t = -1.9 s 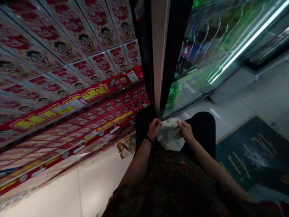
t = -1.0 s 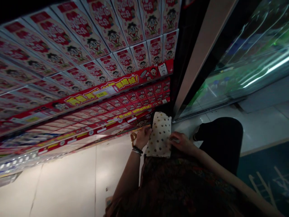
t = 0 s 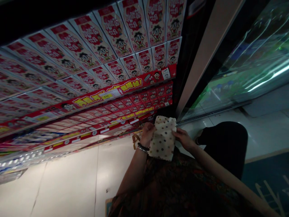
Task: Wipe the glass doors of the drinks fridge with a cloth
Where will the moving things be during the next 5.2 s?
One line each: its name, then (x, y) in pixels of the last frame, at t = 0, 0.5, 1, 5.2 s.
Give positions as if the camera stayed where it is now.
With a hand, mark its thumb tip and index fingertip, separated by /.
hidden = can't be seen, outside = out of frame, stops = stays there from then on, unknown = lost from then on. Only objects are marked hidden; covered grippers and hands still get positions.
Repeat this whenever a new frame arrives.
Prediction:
white polka-dot cloth: (163, 138) (187, 122) (192, 128) outside
left hand: (156, 126)/(153, 126) (173, 127)/(175, 119) (177, 125)/(179, 122) (185, 96)/(184, 81)
right hand: (173, 132)/(171, 131) (197, 128)/(201, 115) (202, 137)/(198, 130) (244, 23)/outside

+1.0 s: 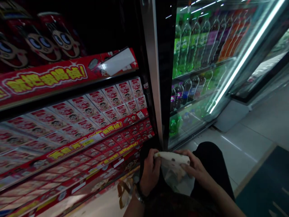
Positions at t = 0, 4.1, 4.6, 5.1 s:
white polka-dot cloth: (172, 159) (184, 88) outside (181, 101)
left hand: (159, 159)/(161, 155) (157, 132)/(154, 121) (159, 83)/(147, 62) (159, 88)/(148, 67)
right hand: (181, 166)/(178, 159) (172, 93)/(181, 72) outside (171, 110)/(174, 99)

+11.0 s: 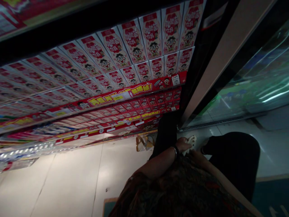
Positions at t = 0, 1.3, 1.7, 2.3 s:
white polka-dot cloth: (190, 144) (178, 138) (141, 129) (143, 127)
left hand: (194, 145)/(190, 144) (177, 135)/(176, 132) (143, 129)/(141, 129) (145, 127)/(143, 127)

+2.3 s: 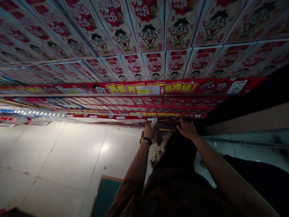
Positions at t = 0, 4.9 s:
right hand: (178, 126)/(179, 122) (233, 141)/(230, 140)

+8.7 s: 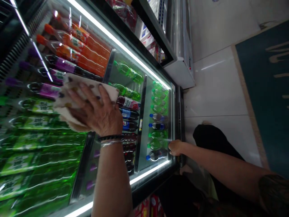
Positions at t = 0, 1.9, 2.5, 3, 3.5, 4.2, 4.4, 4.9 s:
white polka-dot cloth: (84, 101) hidden (156, 121) (155, 191) (166, 211) outside outside outside

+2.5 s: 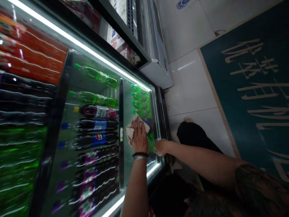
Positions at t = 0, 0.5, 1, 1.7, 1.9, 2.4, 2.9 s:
white polka-dot cloth: (137, 129) (145, 210) outside outside outside outside outside
left hand: (142, 134)/(143, 123) outside/(149, 194) outside/(136, 214) outside outside outside (167, 200)/(165, 193)
right hand: (159, 154)/(159, 152) (164, 158)/(165, 154) (162, 174)/(162, 172) outside outside unknown

